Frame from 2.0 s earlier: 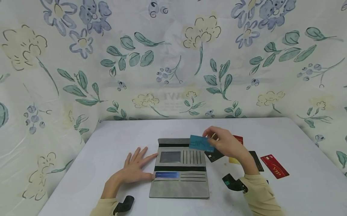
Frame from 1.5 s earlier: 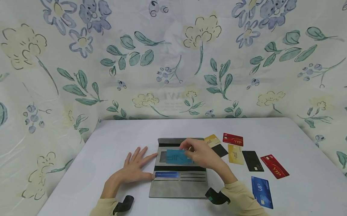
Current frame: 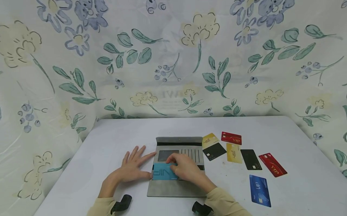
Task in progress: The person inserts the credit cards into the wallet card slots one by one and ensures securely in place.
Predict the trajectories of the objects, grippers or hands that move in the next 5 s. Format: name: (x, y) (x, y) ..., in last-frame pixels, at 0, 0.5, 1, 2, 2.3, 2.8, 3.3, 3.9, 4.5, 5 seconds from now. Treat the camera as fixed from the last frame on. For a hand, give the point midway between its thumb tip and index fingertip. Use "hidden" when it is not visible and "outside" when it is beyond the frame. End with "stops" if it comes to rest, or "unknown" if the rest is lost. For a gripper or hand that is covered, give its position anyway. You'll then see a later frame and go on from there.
right hand: (160, 164) (159, 164) (160, 164) (160, 165) (160, 165) (160, 164) (159, 165) (156, 166) (157, 166) (155, 170)

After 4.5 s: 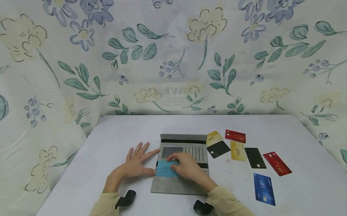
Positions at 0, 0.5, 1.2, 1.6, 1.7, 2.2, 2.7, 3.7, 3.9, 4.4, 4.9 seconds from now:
right hand: (161, 163) (159, 167) (159, 175) (159, 178) (159, 178) (157, 178) (155, 180) (155, 178) (162, 168) (183, 162) (208, 142)

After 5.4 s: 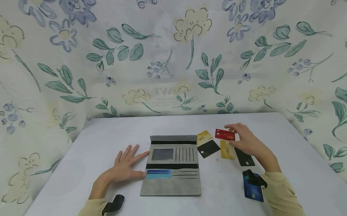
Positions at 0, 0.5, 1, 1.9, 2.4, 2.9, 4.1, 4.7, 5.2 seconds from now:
red VIP card: (265, 161) (266, 161) (265, 160) (265, 157) (262, 152) hidden (243, 137) (214, 143) (198, 150)
right hand: (216, 134) (248, 147) (254, 154) (253, 152) (250, 148) unknown

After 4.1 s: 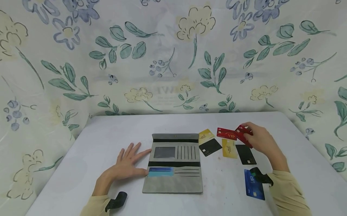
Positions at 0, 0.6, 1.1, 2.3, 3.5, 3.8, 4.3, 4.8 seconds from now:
red VIP card: (245, 136) (217, 141) (201, 148) (186, 161) (185, 163) stops
right hand: (232, 130) (205, 134) (187, 142) (172, 158) (174, 161) stops

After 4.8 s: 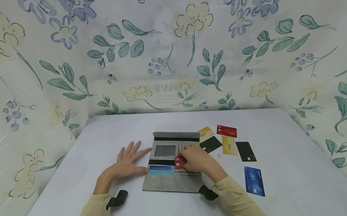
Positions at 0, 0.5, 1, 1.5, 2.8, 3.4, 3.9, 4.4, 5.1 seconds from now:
right hand: (173, 161) (173, 167) (172, 173) (173, 171) (173, 173) (173, 173) (173, 172) (175, 167) (201, 137)

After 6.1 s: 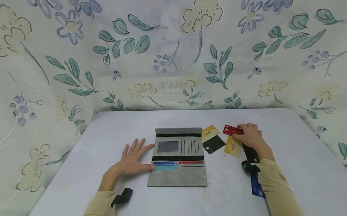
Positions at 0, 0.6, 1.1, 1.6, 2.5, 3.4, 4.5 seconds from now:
red VIP card: (233, 131) (233, 130) (234, 131) (234, 131) (223, 128) (199, 143) (190, 160)
right hand: (226, 131) (226, 131) (228, 130) (228, 128) (217, 124) (193, 136) (184, 152)

